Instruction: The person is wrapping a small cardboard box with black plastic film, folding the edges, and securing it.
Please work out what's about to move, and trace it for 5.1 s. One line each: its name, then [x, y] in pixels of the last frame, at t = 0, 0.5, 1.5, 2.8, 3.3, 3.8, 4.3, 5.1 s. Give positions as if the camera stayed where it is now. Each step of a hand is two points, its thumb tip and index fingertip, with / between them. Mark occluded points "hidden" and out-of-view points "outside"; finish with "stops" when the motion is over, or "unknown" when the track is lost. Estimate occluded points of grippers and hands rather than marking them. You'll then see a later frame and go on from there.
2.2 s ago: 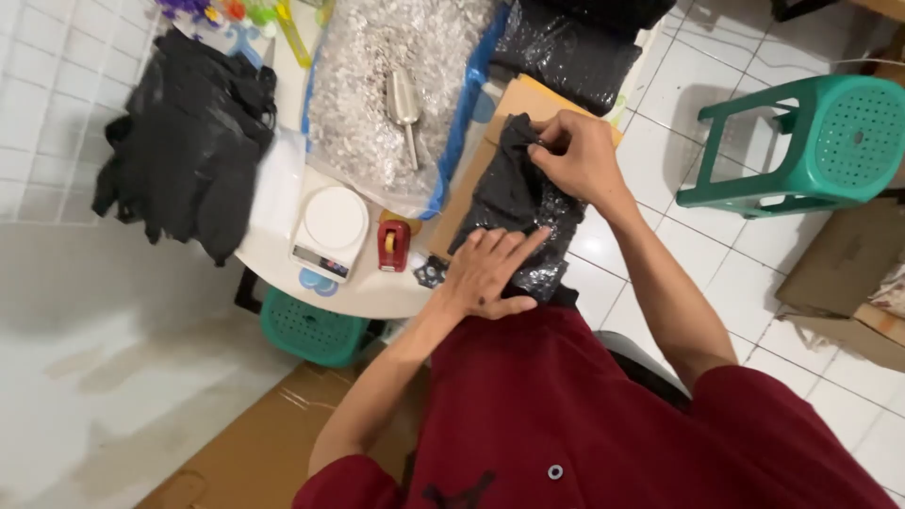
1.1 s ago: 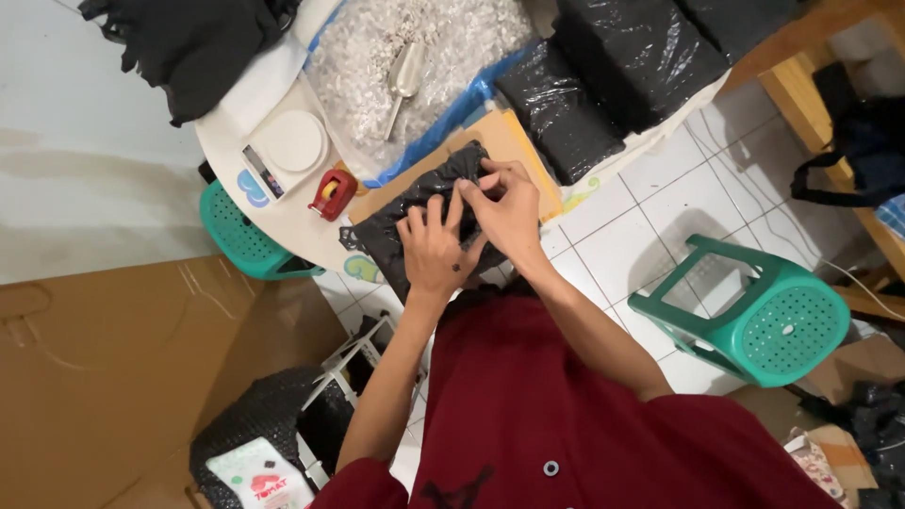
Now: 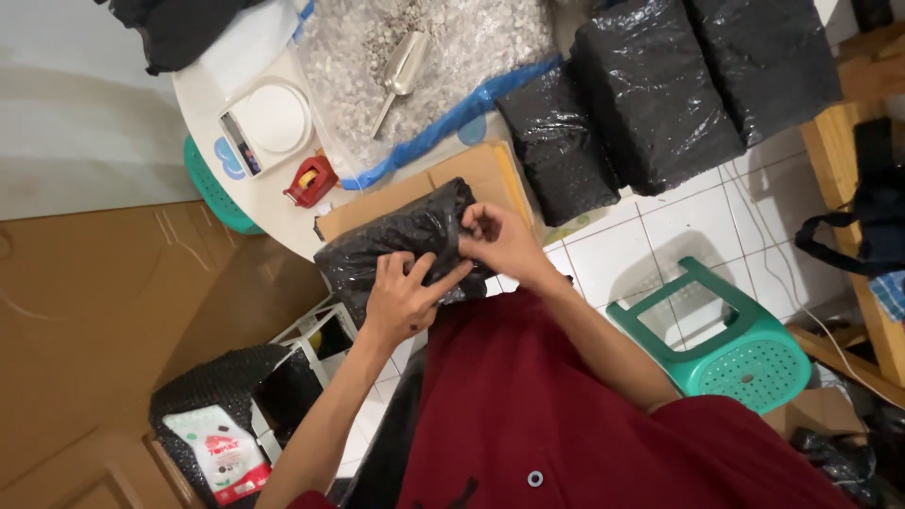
black plastic bag parcel: [396, 243] [396, 242] [396, 245] [397, 248] [398, 248] [393, 253] [384, 258] [379, 271]
black bubble wrap sheet: [464, 287] [486, 257] [481, 249] [484, 248] [488, 253] [463, 286] [445, 299] [457, 307]
left hand: [424, 283]/[466, 266] [419, 284]/[466, 265] [419, 284]/[466, 264] [420, 290]/[467, 270] [421, 288]/[468, 270] [428, 294]/[465, 272] [432, 291]/[434, 251] [433, 319]/[445, 280]
right hand: [454, 247]/[465, 223] [470, 182]/[457, 177] [452, 185]/[443, 178] [453, 188]/[436, 180] [460, 181]/[436, 165] [457, 289]/[463, 269] [440, 285]/[451, 269] [440, 290]/[448, 274]

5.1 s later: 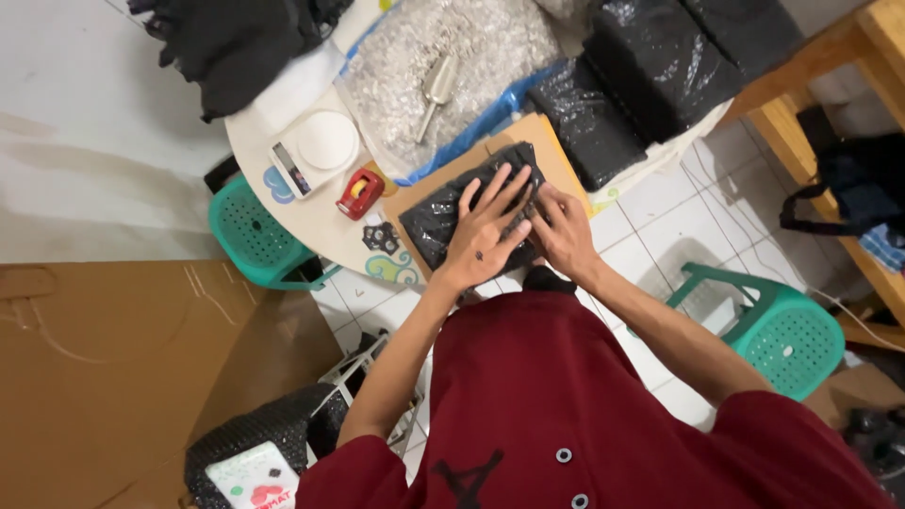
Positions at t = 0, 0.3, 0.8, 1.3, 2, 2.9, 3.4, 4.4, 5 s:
black plastic bag parcel: [467, 205] [468, 207] [470, 207] [469, 202] [481, 215] stops
left hand: [532, 224]/[537, 189] [542, 234]/[542, 192] [542, 236]/[544, 198] [539, 261]/[541, 190] [561, 277]/[552, 190] [505, 242]/[551, 191] [504, 243]/[519, 197] [464, 306]/[440, 279] [445, 276]/[434, 275]
right hand: [520, 223]/[525, 208] [525, 227]/[529, 213] [524, 221]/[530, 212] [527, 224]/[544, 210] [578, 218]/[572, 188] [553, 208]/[577, 192] [552, 210]/[545, 200] [535, 238]/[543, 202] [539, 243]/[541, 204]

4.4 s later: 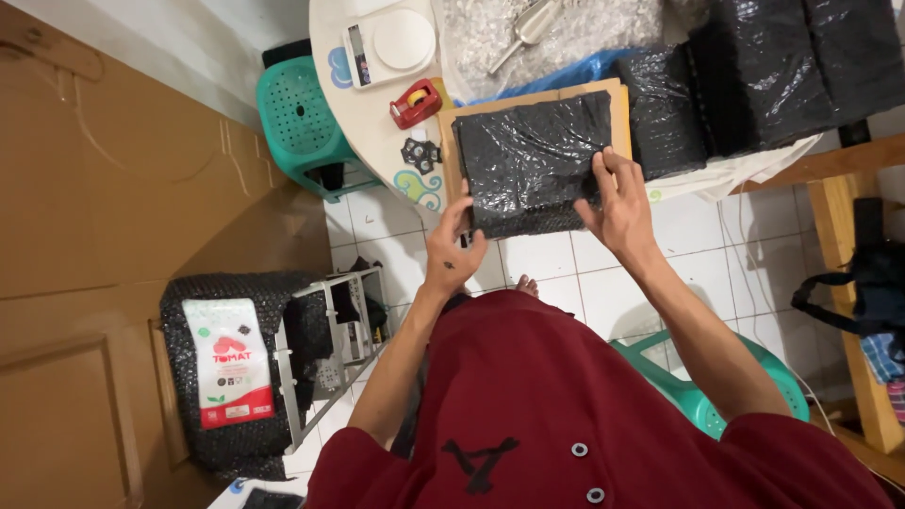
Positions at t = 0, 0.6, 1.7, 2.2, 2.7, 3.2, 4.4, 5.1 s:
black plastic bag parcel: [532, 156] [531, 156] [532, 153] [533, 152] [538, 139] stops
left hand: [484, 231]/[472, 196] [474, 201]/[465, 194] [462, 195]/[486, 188] [492, 212]/[486, 192] [496, 193]/[491, 181] [504, 193]/[499, 179] [514, 161]/[599, 171] [507, 170]/[585, 179]
right hand: [575, 193]/[597, 159] [575, 202]/[595, 161] [590, 197]/[596, 162] [593, 181]/[596, 163] [599, 171]/[602, 158] [597, 173]/[602, 159] [601, 170]/[621, 158] [599, 171]/[620, 162]

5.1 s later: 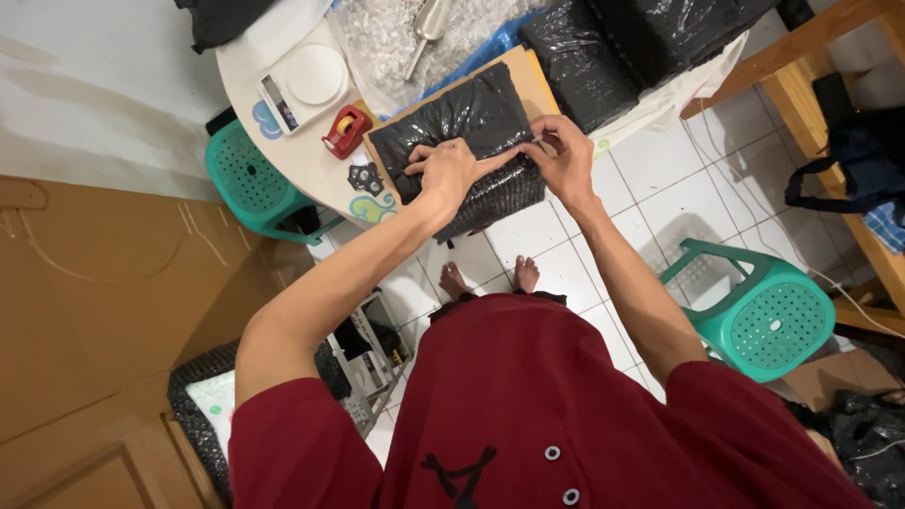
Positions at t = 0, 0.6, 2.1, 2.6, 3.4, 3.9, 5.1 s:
black plastic bag parcel: [452, 130] [450, 131] [455, 126] [453, 126] [450, 119] [424, 117] hidden
black bubble wrap sheet: [498, 195] [498, 195] [509, 227] [499, 188] [458, 158] [442, 155] [448, 133]
left hand: [438, 168]/[514, 154] [432, 169]/[510, 152] [445, 166]/[512, 157] [477, 172]/[505, 166] [458, 159]/[444, 165] [401, 228]/[432, 169] [415, 179]/[360, 196]
right hand: [517, 143]/[532, 129] [532, 233]/[545, 213] [524, 241]/[532, 237] [500, 172]/[549, 154] [467, 115]/[508, 103] [469, 104]/[501, 98] [509, 142]/[553, 123]

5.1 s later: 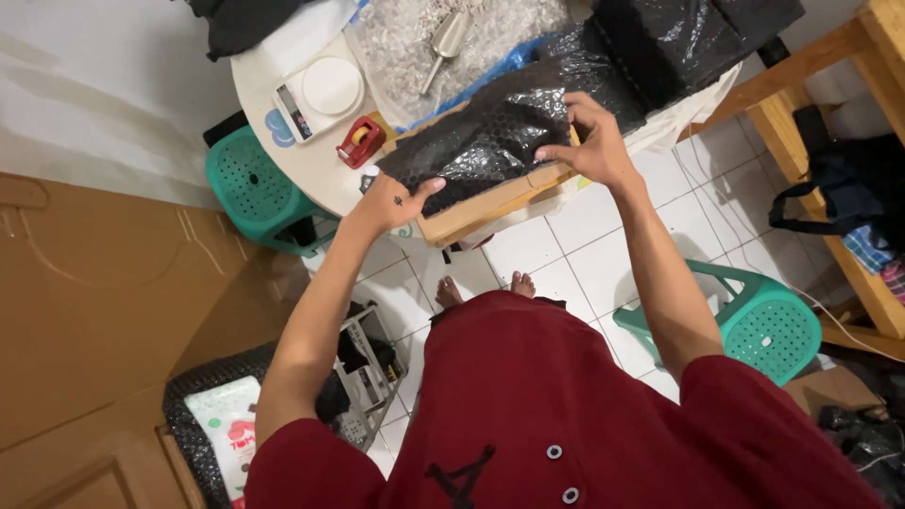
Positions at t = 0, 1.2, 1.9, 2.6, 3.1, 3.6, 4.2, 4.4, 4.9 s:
black bubble wrap sheet: [481, 141] [482, 164] [488, 133] [484, 134] [475, 138] [476, 134] [482, 143] [479, 143] [478, 135]
left hand: [443, 186]/[388, 201] [448, 184]/[429, 174] [438, 163]/[424, 151] [444, 150]/[429, 129] [431, 153]/[382, 176] [432, 147]/[398, 171] [426, 159]/[415, 161] [426, 144]/[413, 146] [424, 126]/[414, 139]
right hand: [536, 152]/[580, 135] [542, 147]/[549, 146] [546, 113]/[557, 124] [542, 109]/[551, 100] [539, 114]/[554, 113] [518, 100]/[540, 90] [518, 78]/[536, 82] [526, 89]/[550, 98] [514, 79]/[522, 77]

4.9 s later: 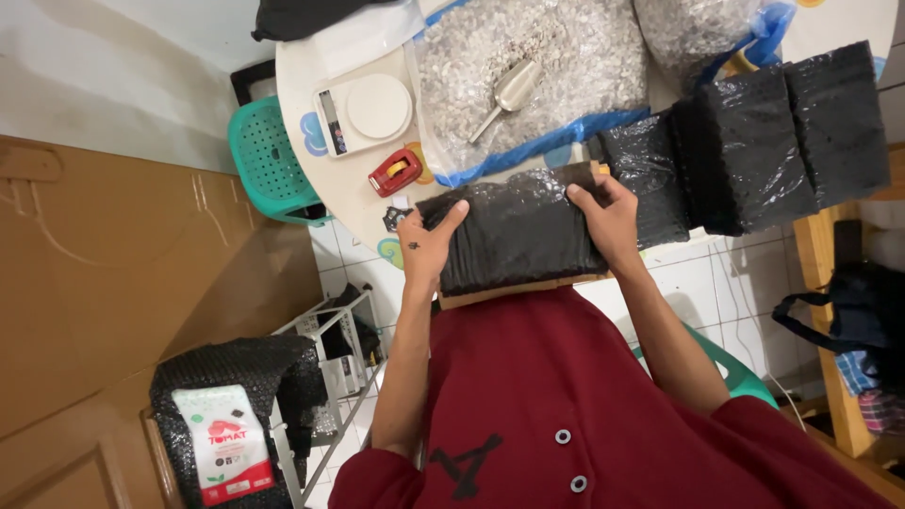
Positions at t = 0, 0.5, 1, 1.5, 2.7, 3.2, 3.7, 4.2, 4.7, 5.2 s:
black bubble wrap sheet: [515, 232] [516, 231] [518, 206] [519, 221] [521, 223] [522, 221] [516, 226] [501, 228] [499, 231] [506, 239]
left hand: [463, 209]/[449, 211] [460, 199]/[443, 203] [447, 186]/[453, 190] [462, 232]/[454, 238] [471, 236]/[454, 249] [477, 239]/[458, 242] [480, 242]/[463, 245] [480, 246]/[462, 249] [480, 250]/[463, 251] [477, 242]/[481, 226]
right hand: [568, 188]/[577, 187] [567, 187]/[572, 196] [593, 158]/[592, 165] [592, 204]/[584, 201] [594, 207]/[581, 193] [588, 203]/[597, 217] [585, 214]/[553, 233] [525, 243]/[533, 224] [528, 233]/[536, 222] [529, 246]/[540, 219]

